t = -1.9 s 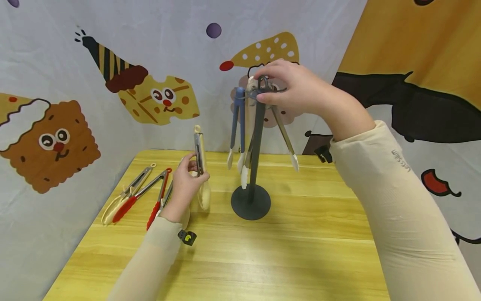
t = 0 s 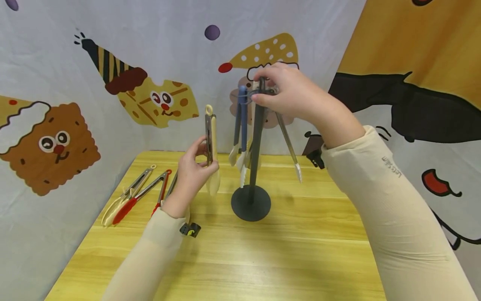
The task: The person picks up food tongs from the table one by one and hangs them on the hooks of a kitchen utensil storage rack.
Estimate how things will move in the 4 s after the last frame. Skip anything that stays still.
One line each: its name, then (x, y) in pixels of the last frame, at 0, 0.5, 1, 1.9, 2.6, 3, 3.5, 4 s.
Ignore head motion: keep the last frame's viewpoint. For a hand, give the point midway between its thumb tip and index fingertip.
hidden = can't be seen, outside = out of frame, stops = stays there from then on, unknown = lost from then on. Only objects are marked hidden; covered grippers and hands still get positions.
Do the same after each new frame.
yellow silicone and steel tongs: (213, 150) (211, 147) (215, 141) (223, 140) (229, 141) (227, 146) (231, 152) (235, 153)
left hand: (213, 149) (211, 147) (215, 142) (223, 140) (231, 142) (228, 148) (233, 149) (235, 147)
right hand: (254, 90) (249, 94) (250, 94) (249, 94) (249, 95) (245, 99) stops

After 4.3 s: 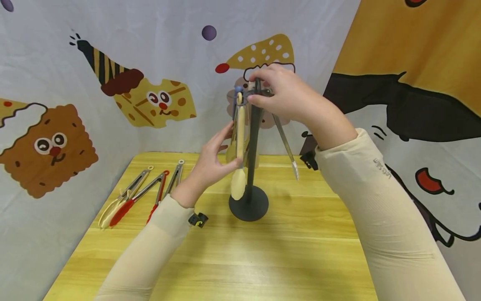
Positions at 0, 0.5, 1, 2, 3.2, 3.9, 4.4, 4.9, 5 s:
cream plastic slotted tongs: hidden hidden (188, 204) (188, 204) (189, 196) (195, 196) (199, 199) stops
left hand: (239, 139) (235, 140) (212, 142) (198, 181) (189, 189) (196, 191) (200, 194) stops

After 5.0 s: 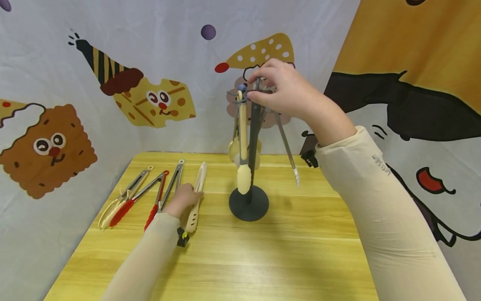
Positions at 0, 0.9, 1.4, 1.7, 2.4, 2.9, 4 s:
cream plastic slotted tongs: (197, 197) (198, 189) (201, 182) (200, 173) (199, 164) (198, 156) (198, 146)
left hand: (200, 194) (201, 182) (203, 175) (203, 168) (201, 163) (201, 158) (204, 151)

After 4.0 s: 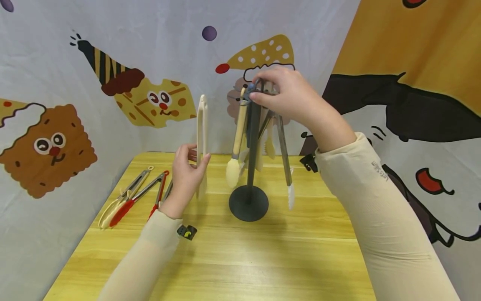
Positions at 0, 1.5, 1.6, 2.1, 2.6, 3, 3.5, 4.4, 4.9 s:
cream plastic slotted tongs: (202, 146) (216, 138) (216, 138) (219, 135) (224, 137) (228, 137) stops
left hand: (204, 151) (219, 145) (219, 145) (221, 143) (224, 145) (228, 146) (234, 148) (231, 148) (224, 147)

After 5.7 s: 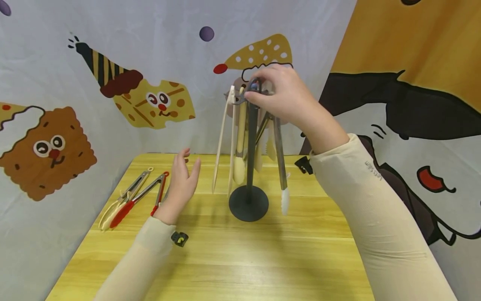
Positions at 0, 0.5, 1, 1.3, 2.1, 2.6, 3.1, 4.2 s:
steel tongs with white grips and ring: (167, 192) (167, 192) (167, 192) (167, 192) (171, 196) (171, 196) (176, 193) (180, 178)
left hand: (195, 154) (187, 165) (183, 180) (183, 188) (174, 194) (173, 196) (178, 191) (181, 175)
right hand: (249, 88) (253, 80) (252, 79) (253, 83) (252, 88) stops

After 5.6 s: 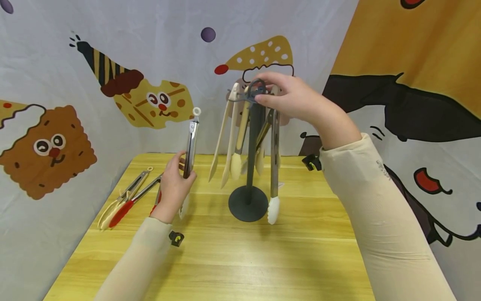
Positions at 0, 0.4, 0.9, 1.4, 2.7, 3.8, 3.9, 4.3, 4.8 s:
steel tongs with white grips and ring: (189, 164) (190, 157) (196, 152) (206, 148) (218, 146) (219, 146) (220, 147) (223, 148) (226, 149)
left hand: (190, 161) (191, 159) (196, 157) (207, 156) (216, 156) (218, 155) (219, 156) (221, 157) (224, 157)

